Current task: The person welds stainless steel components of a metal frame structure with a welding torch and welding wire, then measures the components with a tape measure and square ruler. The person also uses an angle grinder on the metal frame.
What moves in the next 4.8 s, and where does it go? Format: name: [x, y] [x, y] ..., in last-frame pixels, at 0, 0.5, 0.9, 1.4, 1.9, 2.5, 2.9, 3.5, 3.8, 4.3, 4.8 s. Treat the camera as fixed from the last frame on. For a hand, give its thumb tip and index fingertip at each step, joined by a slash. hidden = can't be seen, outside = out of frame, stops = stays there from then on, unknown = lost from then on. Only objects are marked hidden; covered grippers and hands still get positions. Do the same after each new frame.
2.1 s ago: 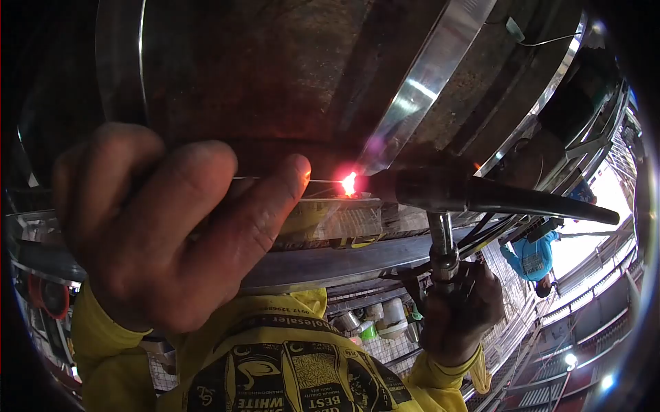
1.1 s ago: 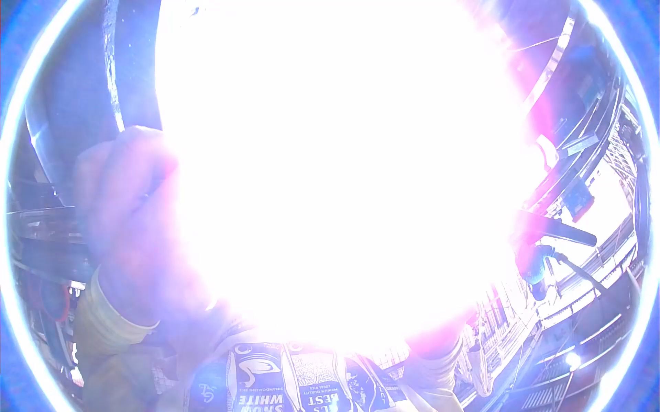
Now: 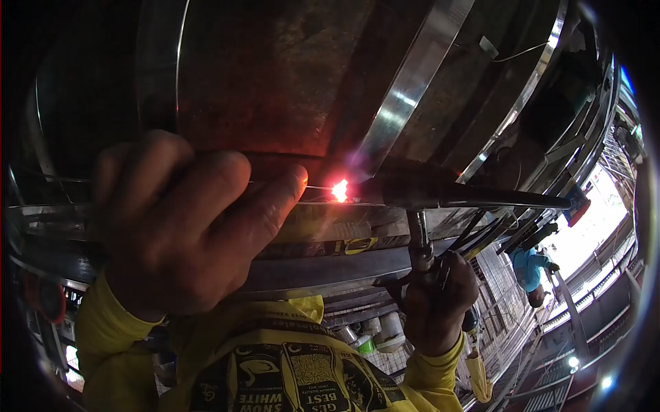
black TIG welding torch: [416, 214] [412, 214] [428, 214] [464, 259] [484, 269] [518, 285] hidden hidden hidden hidden hidden
thin bent welding wire: [258, 182] [247, 185] [229, 181] [369, 129] [529, 100] [353, 370] hidden hidden hidden hidden hidden
left hand: [244, 205]/[287, 176] [235, 201]/[256, 180] [215, 206]/[253, 177] [361, 198]/[360, 190] [434, 215]/[425, 211] unknown
right hand: [411, 285]/[450, 256] [411, 283]/[441, 255] [420, 293]/[467, 254] [441, 322]/[474, 297] [456, 330]/[486, 301] [488, 334]/[521, 308] unknown

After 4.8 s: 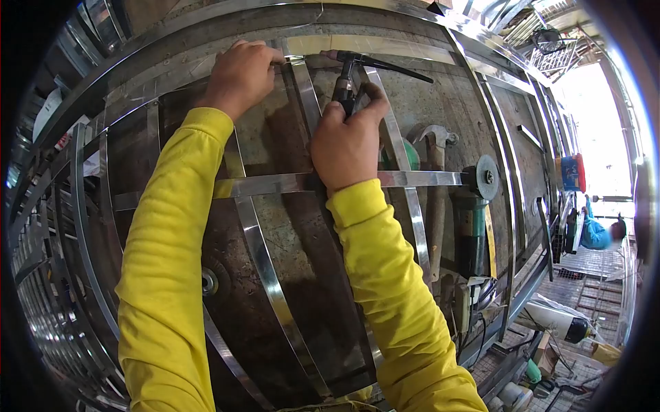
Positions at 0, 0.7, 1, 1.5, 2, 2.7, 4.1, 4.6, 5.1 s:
black TIG welding torch: [346, 74] [319, 79] [316, 78] [313, 79] [306, 80] [305, 77] [300, 76] [297, 76] [301, 81]
thin bent welding wire: [289, 57] [281, 59] [280, 60] [272, 63] [269, 65] [269, 63] [269, 65] [269, 65] [156, 100]
left hand: [266, 67]/[279, 61] [260, 65]/[275, 60] [260, 65]/[274, 60] [253, 68]/[264, 63] [249, 70]/[260, 64] [250, 68]/[264, 62] [251, 69]/[264, 65] [253, 71]/[264, 64] [251, 72]/[259, 56]
right hand: [338, 104]/[373, 85] [304, 108]/[345, 90] [302, 107]/[343, 90] [301, 110]/[342, 88] [296, 111]/[336, 85] [295, 109]/[335, 85] [284, 110]/[323, 83] [279, 112]/[317, 86] [277, 117]/[308, 89]

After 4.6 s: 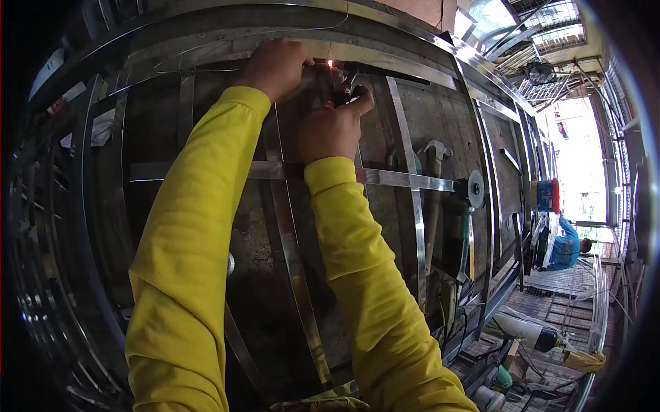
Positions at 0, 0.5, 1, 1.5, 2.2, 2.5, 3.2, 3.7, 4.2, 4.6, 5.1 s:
black TIG welding torch: [349, 79] [350, 85] [351, 87] [366, 90] [498, 310] [472, 368] outside outside outside outside outside
thin bent welding wire: [313, 63] [192, 69] [195, 67] [314, 62] [270, 239] outside hidden outside outside outside outside
left hand: [298, 64]/[307, 60] [294, 65]/[303, 52] [307, 65]/[309, 64] [303, 63]/[306, 61] [253, 292]/[251, 247] outside unknown
right hand: [327, 107]/[361, 91] [324, 111]/[352, 93] [323, 105]/[360, 92] [348, 116]/[380, 107] [483, 357]/[501, 324] [465, 397]/[479, 368] outside outside outside outside outside

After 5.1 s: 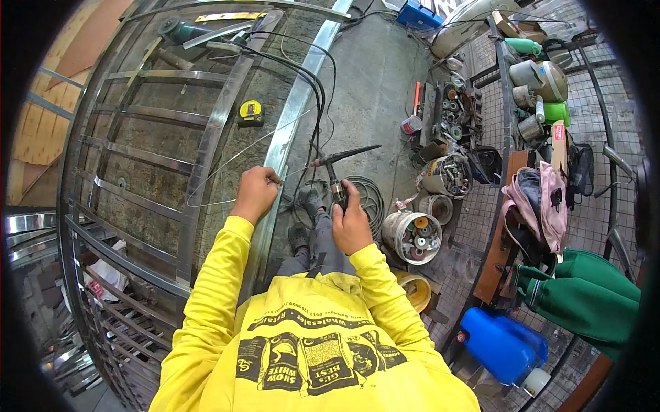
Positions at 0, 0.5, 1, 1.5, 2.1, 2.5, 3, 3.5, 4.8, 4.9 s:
black TIG welding torch: [331, 173] [330, 173] [331, 174] [377, 179] [411, 172] [377, 195] [350, 174] [355, 160] hidden hidden
thin bent welding wire: [214, 203] [214, 203] [214, 204] [235, 157] [66, 331] [89, 360] [69, 302] [114, 269] [36, 198] [52, 164]
left hand: [271, 182]/[277, 180] [272, 182]/[277, 180] [271, 183]/[276, 180] [207, 140]/[209, 132] [76, 343]/[66, 338] [98, 368]/[88, 364] [86, 317]/[86, 321] [111, 277]/[110, 275] [36, 204]/[35, 204] [54, 174]/[52, 173]
right hand: [338, 206]/[348, 181] [333, 207]/[344, 183] [335, 208]/[348, 183] [372, 216]/[394, 193] [403, 232]/[428, 197] [376, 253]/[406, 211] [360, 232]/[384, 185] [368, 218]/[394, 174] unknown

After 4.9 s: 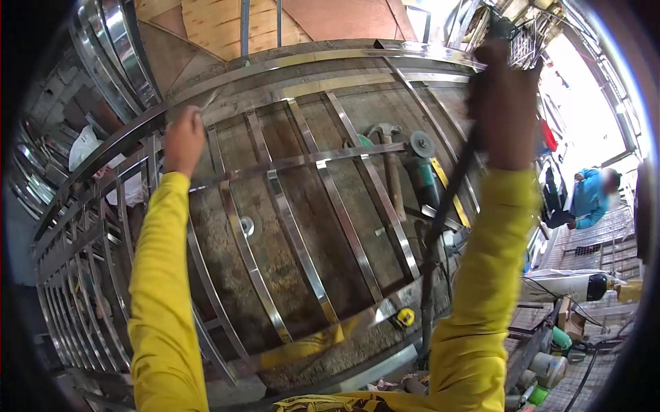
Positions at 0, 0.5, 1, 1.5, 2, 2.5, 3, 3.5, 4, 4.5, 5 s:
black TIG welding torch: [499, 41] [315, 105] [303, 108] [296, 109] [294, 109] [290, 110] [289, 109] [290, 109] [328, 104] [311, 111] [303, 110]
thin bent welding wire: [206, 102] [271, 104] [217, 116] [210, 115] [211, 116] [213, 114] [214, 112] [212, 110] [216, 105] [221, 100] [212, 109]
left hand: [196, 116]/[195, 109] [263, 108]/[265, 104] [260, 108]/[267, 103] [260, 106]/[266, 102] [258, 106]/[268, 103] [257, 107]/[269, 102] [257, 107]/[268, 102] [260, 103]/[270, 92] [227, 60]/[226, 54] [270, 101]/[272, 98] [263, 106]/[262, 101]
right hand: [482, 67]/[481, 54] [315, 120]/[330, 107] [301, 124]/[317, 110] [296, 125]/[311, 109] [290, 124]/[310, 110] [283, 125]/[303, 112] [275, 127]/[300, 110] [276, 127]/[300, 114] [320, 122]/[344, 113] [305, 127]/[327, 113] [297, 126]/[318, 114]

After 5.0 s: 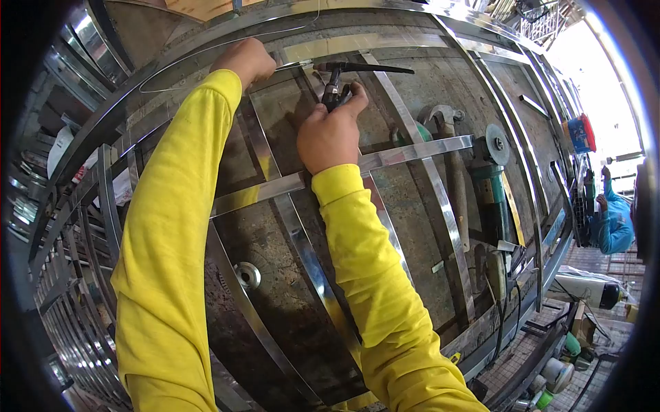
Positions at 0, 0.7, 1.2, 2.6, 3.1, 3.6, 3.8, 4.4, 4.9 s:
black TIG welding torch: [333, 80] [333, 76] [329, 76] [321, 73] [326, 80] [492, 126] [449, 347] outside outside
thin bent welding wire: [175, 89] [164, 71] [165, 68] [167, 71] [168, 76] hidden hidden hidden hidden
left hand: [258, 73]/[257, 66] [261, 71]/[263, 66] [262, 71]/[263, 68] [266, 72]/[264, 70] [267, 73]/[265, 71] [246, 95]/[262, 67] [413, 369]/[406, 333] outside outside
right hand: [323, 110]/[360, 87] [319, 104]/[354, 83] [311, 106]/[347, 82] [286, 114]/[329, 85] [310, 103]/[349, 84] [496, 195]/[471, 162] [420, 395]/[431, 347] outside outside

